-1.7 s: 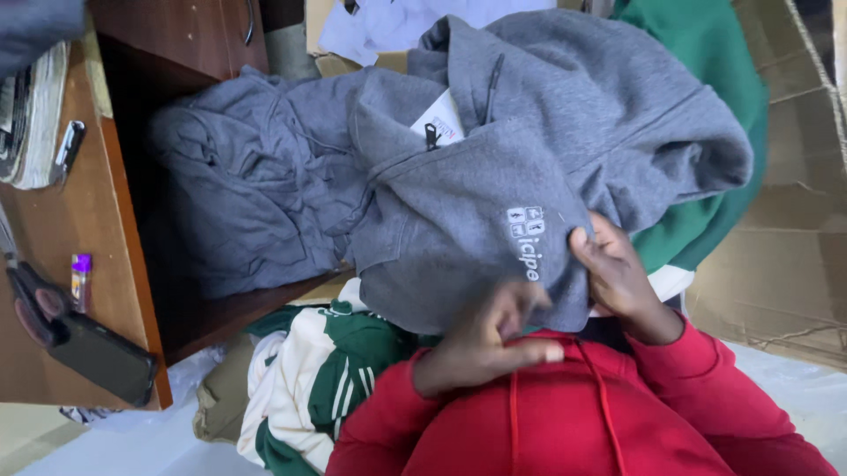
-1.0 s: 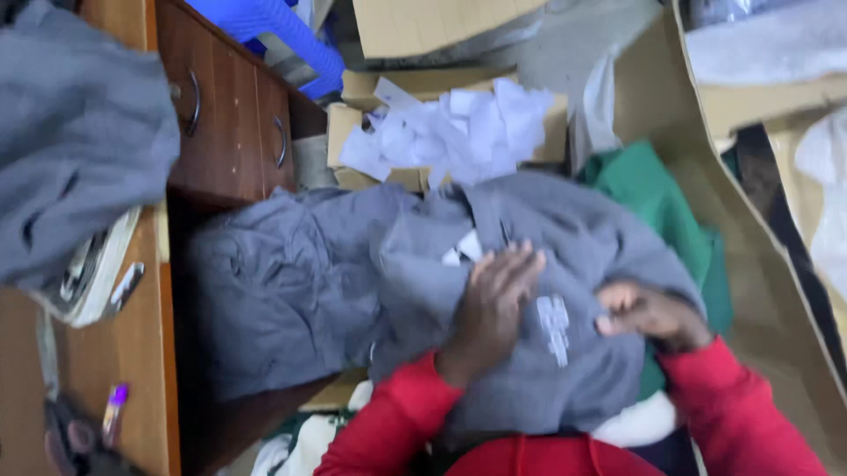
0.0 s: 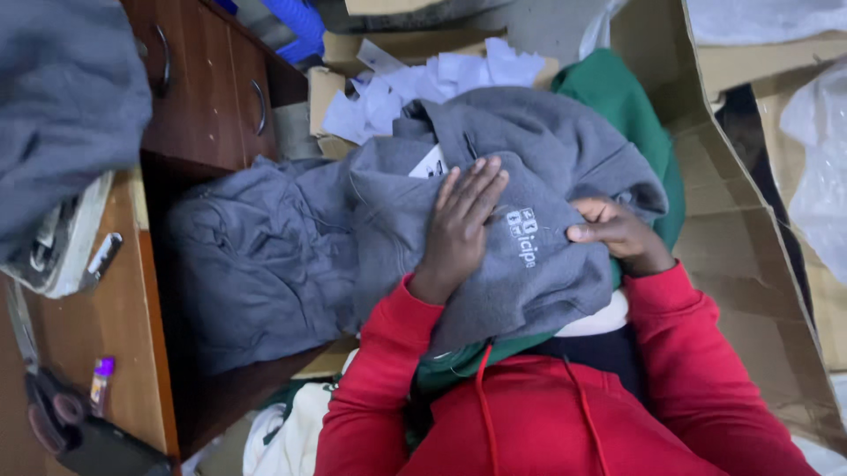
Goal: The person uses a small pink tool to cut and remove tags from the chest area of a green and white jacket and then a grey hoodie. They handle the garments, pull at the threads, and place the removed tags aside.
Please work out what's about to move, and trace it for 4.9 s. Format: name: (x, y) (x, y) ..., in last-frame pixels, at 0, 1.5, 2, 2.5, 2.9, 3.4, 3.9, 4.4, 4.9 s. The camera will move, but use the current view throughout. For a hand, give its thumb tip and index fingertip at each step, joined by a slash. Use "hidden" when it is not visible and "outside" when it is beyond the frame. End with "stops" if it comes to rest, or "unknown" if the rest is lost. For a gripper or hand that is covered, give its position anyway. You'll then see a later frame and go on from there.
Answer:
grey zip hoodie with white logo: (503, 212) (507, 227) (478, 248) (450, 248) (466, 234) (488, 230) (505, 135) stops
grey zip hoodie with white logo: (271, 251) (271, 251) (271, 251) (271, 251) (285, 256) (287, 287) (423, 289) (438, 239) (516, 232)
small pink thread snips: hidden hidden (430, 249) (352, 264) (317, 271) (243, 350) (272, 363) (314, 382) (559, 358)
left hand: (495, 214)/(509, 181) (499, 288)/(521, 285) (436, 253)/(440, 218) (430, 240)/(443, 212) (321, 271)/(310, 270) (285, 319)/(277, 327) (487, 401)/(495, 377) (348, 358)/(349, 364) (548, 364)/(566, 337)
right hand: (570, 244)/(554, 235) (535, 216)/(534, 220) unknown

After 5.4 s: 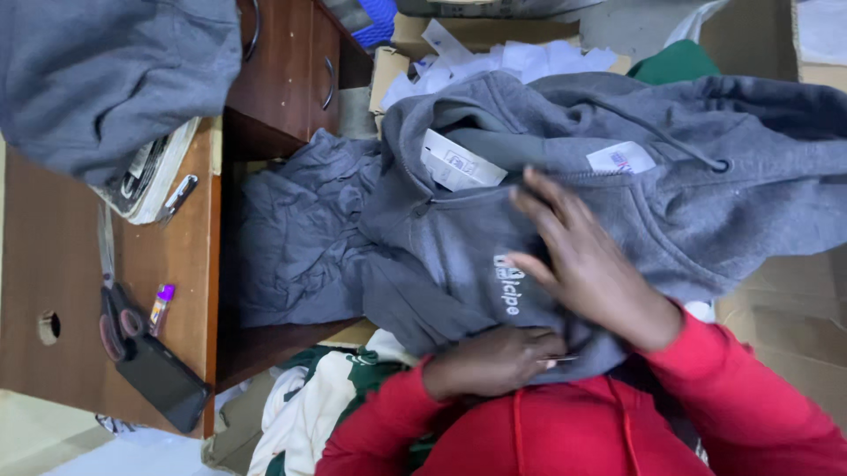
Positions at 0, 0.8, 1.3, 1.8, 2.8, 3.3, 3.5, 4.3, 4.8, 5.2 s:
grey zip hoodie with white logo: (556, 212) (533, 215) (549, 213) (554, 215) (545, 210) (557, 217) (555, 215) (552, 211) stops
small pink thread snips: (557, 360) (520, 259) (527, 289) (538, 290) (519, 276) (524, 269) (509, 269) (513, 257) (512, 253) (506, 243)
left hand: (558, 373)/(556, 368) (526, 277)/(511, 229) (536, 304)/(521, 284) (547, 305)/(536, 286) (524, 291)/(517, 286) (519, 286)/(526, 263) (519, 289)/(525, 267) (524, 276)/(518, 254) (527, 274)/(525, 253) (518, 266)/(521, 254)
right hand: (514, 269)/(520, 202) (556, 246)/(534, 236) (553, 260)/(545, 245) (548, 252)/(542, 242) (550, 261)/(545, 242) (549, 255)/(545, 238) (551, 255)/(546, 238) (551, 259)/(552, 242) stops

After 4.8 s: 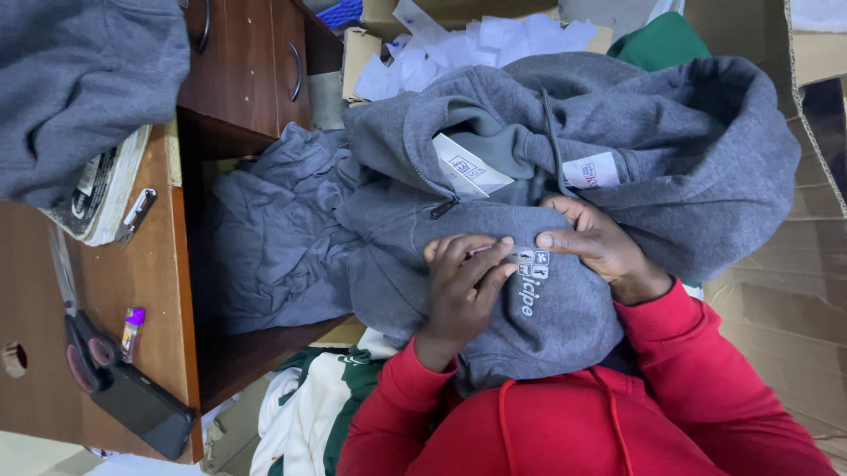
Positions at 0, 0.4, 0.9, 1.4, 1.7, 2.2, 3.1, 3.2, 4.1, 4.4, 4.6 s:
small pink thread snips: (500, 253) (493, 242) (492, 235) (501, 238) (500, 235) (515, 256) (518, 261) (513, 257) (525, 259) (514, 247) (516, 241)
left hand: (517, 273)/(514, 251) (508, 266)/(510, 253) (502, 253)/(507, 253) (512, 259)/(518, 249) (513, 254)/(520, 250) (516, 270)/(520, 247) (523, 276)/(520, 257) (524, 273)/(521, 257) (524, 273)/(524, 256) (530, 274)/(533, 250) (527, 268)/(533, 248)
right hand: (536, 250)/(539, 236) (538, 251)/(541, 236) (543, 250)/(543, 233) (540, 251)/(542, 237) (540, 251)/(543, 236) (538, 245)/(535, 231) (535, 243)/(525, 228) (535, 242)/(526, 226) (536, 238)/(528, 226) stops

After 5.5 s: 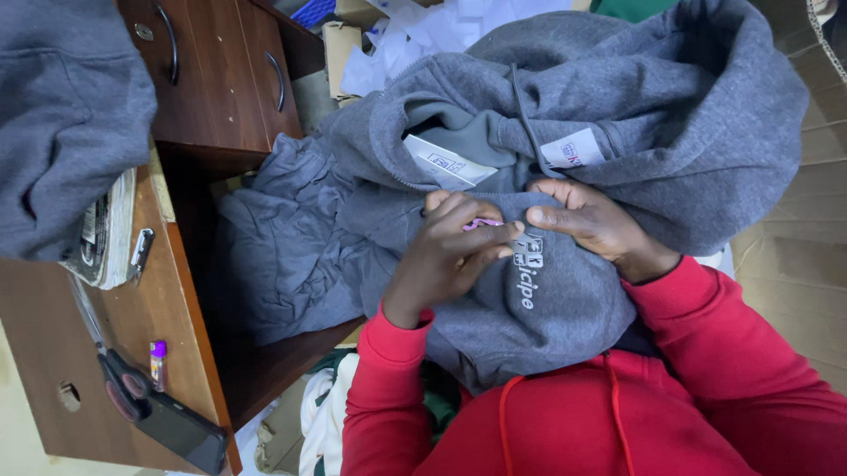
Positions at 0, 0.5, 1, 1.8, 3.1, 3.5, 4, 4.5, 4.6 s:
small pink thread snips: (495, 226) (500, 232) (498, 251) (494, 280) (494, 268) (490, 262) (494, 261) (509, 295) (510, 300)
left hand: (516, 259)/(517, 246) (518, 254)/(522, 240) (502, 270)/(500, 245) (504, 293)/(514, 282) (501, 286)/(500, 267) (496, 276)/(506, 268) (503, 275)/(507, 259) (530, 303)/(508, 282) (530, 304)/(508, 283)
right hand: (529, 223)/(528, 214) (527, 225)/(525, 212) (551, 250)/(518, 222) (547, 261)/(528, 223) (535, 260)/(528, 230) (537, 256)/(527, 227) (538, 260)/(529, 229) (540, 247)/(529, 227) (540, 248)/(530, 227)

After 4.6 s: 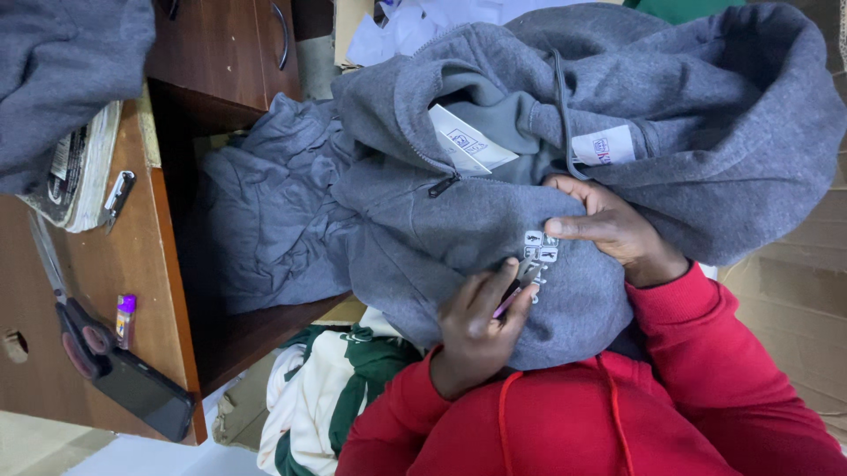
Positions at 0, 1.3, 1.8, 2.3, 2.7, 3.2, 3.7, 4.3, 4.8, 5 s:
small pink thread snips: (516, 288) (526, 266) (535, 268) (530, 264) (500, 251) (515, 272) (520, 270) (524, 268) (513, 285) (529, 283)
left hand: (536, 295)/(516, 271) (534, 282)/(521, 270) (544, 285)/(527, 266) (537, 277)/(522, 264) (518, 270)/(501, 243) (515, 292)/(517, 269) (518, 282)/(528, 267) (516, 282)/(524, 263) (523, 302)/(523, 277) (527, 298)/(532, 278)
right hand: (548, 241)/(539, 219) (544, 238)/(538, 217) (540, 242)/(539, 220) (536, 243)/(542, 224) (556, 304)/(523, 221) (552, 241)/(543, 195) (551, 250)/(546, 200) (558, 246)/(546, 206) (559, 231)/(540, 202) (556, 237)/(536, 208)

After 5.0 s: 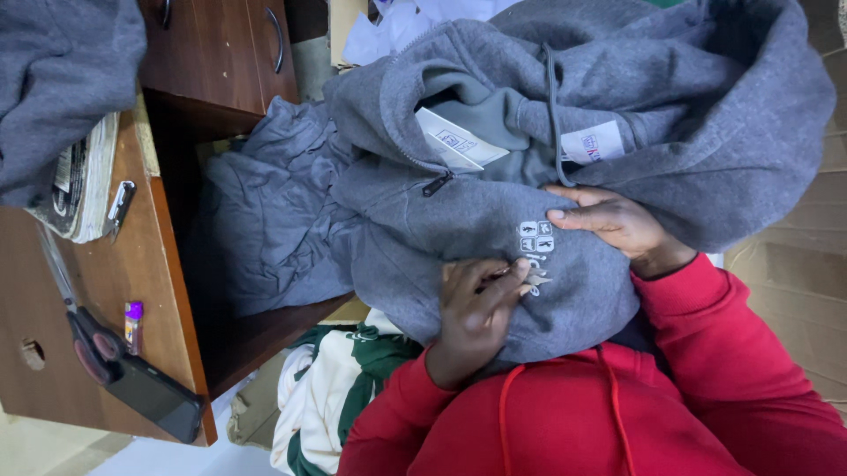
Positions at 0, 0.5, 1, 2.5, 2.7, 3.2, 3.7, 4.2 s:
small pink thread snips: (524, 278) (516, 273) (520, 303) (530, 284) (534, 281) (535, 278) (523, 320) (530, 303)
left hand: (524, 293)/(528, 273) (520, 283)/(522, 267) (537, 312)/(525, 289) (540, 307)/(528, 285) (541, 302)/(530, 282) (537, 300)/(532, 283) (541, 326)/(527, 301) (540, 323)/(529, 297)
right hand: (553, 230)/(533, 202) (552, 238)/(530, 206) (554, 280)/(533, 212) (560, 286)/(536, 212) (560, 283)/(535, 209) (554, 288)/(536, 209) (558, 263)/(530, 215) (557, 259)/(530, 216)

